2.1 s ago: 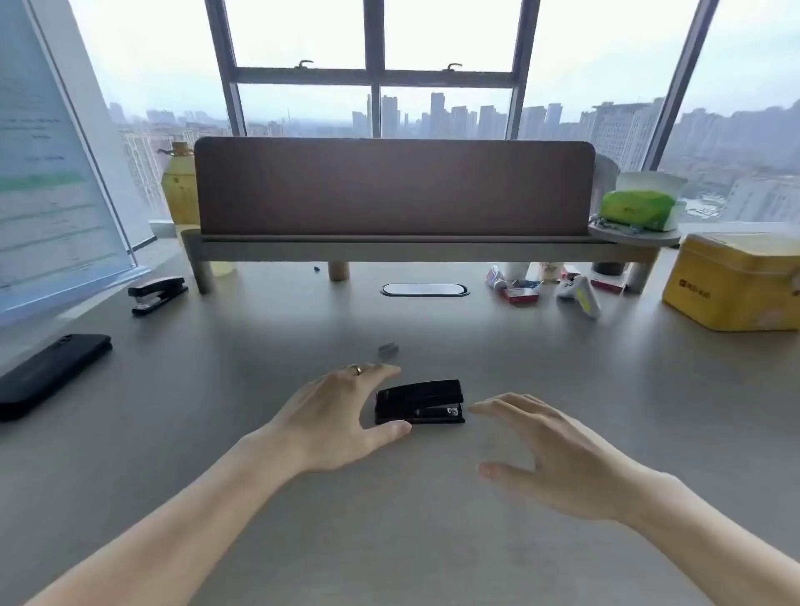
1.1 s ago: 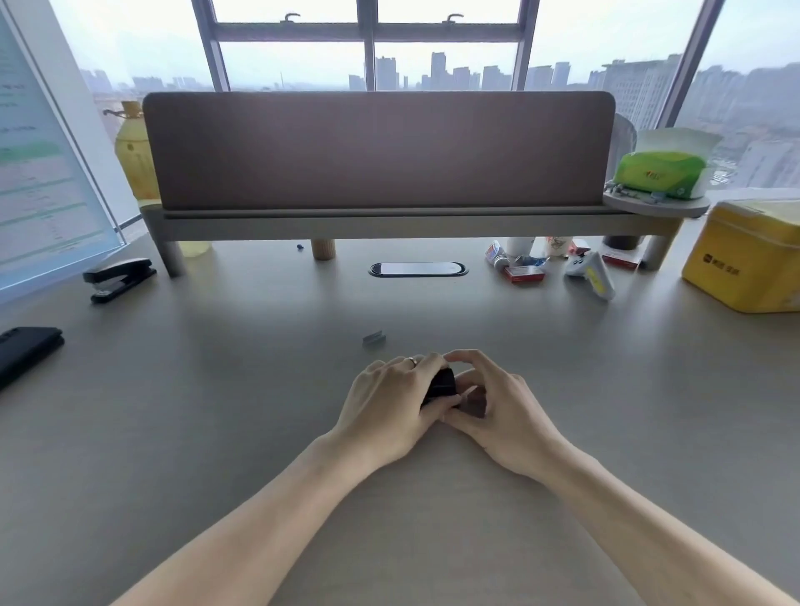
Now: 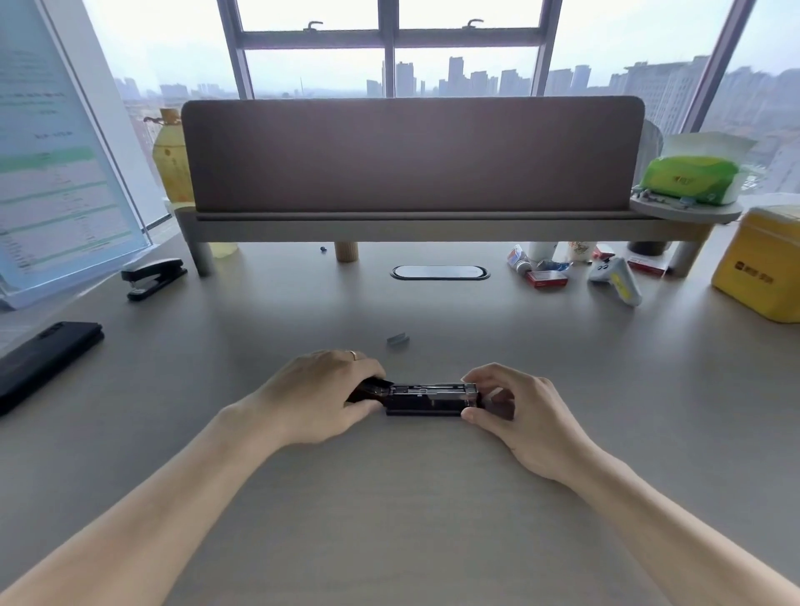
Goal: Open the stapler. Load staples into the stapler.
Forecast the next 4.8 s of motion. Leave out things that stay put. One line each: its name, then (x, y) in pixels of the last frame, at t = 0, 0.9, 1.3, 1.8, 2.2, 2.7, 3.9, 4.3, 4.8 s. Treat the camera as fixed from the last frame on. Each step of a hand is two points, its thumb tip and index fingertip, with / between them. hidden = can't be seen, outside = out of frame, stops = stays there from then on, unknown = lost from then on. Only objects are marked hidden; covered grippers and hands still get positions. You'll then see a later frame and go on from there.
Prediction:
small silver strip of staples: (398, 340) (402, 337) (402, 334) (428, 343) (433, 355) (446, 363) (444, 384) (448, 389) hidden
left hand: (385, 396)/(389, 378) (406, 339)/(393, 330) (399, 331)/(393, 334) (422, 342)/(424, 326) (437, 358)/(437, 338) (435, 352)/(432, 360) (435, 384)/(441, 376) (439, 389)/(445, 386) (440, 397)/(432, 388)
right hand: (465, 414)/(466, 388) (471, 357)/(462, 351) (467, 359)/(462, 355) (461, 338)/(458, 341) (435, 355)/(438, 367) (450, 367)/(448, 371) (465, 403)/(462, 385) (465, 403)/(465, 397) (464, 404)/(466, 397)

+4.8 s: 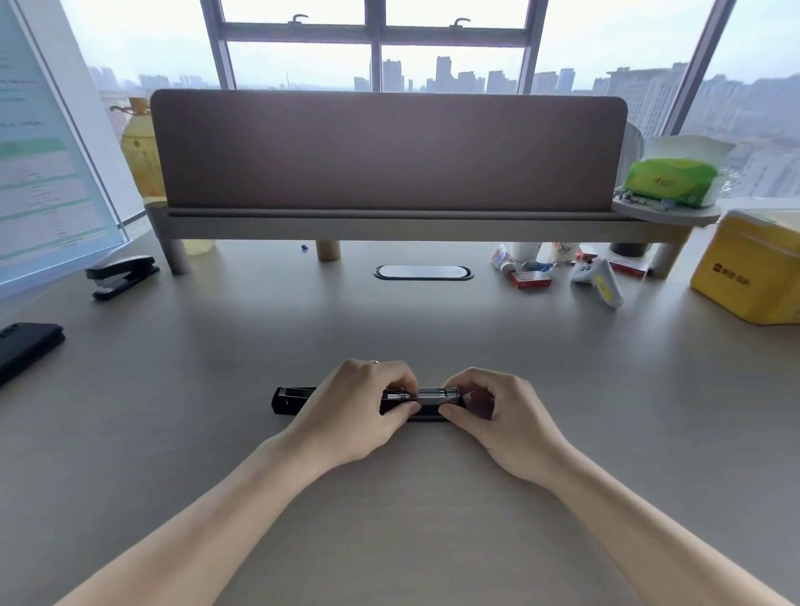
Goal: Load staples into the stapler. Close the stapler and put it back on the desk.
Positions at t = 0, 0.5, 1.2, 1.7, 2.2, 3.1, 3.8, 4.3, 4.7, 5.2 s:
black stapler: (412, 404) (413, 404) (402, 402) (402, 401) (420, 391) (444, 393) (444, 394) (418, 397) (388, 360) (365, 290)
left hand: (420, 402)/(413, 393) (414, 401)/(406, 391) (347, 415)/(357, 397) (374, 385)/(386, 340) (434, 403)/(437, 373) (451, 347)/(417, 399) (449, 350)/(421, 388) (411, 410)/(403, 381) (378, 373)/(357, 360) (360, 298)/(347, 293)
right hand: (446, 409)/(447, 401) (445, 409)/(446, 401) (443, 410)/(446, 402) (442, 410)/(444, 403) (443, 408)/(448, 406) (440, 411)/(443, 365) (439, 410)/(440, 371) (435, 427)/(440, 378) (433, 406)/(448, 362) (416, 382)/(419, 351)

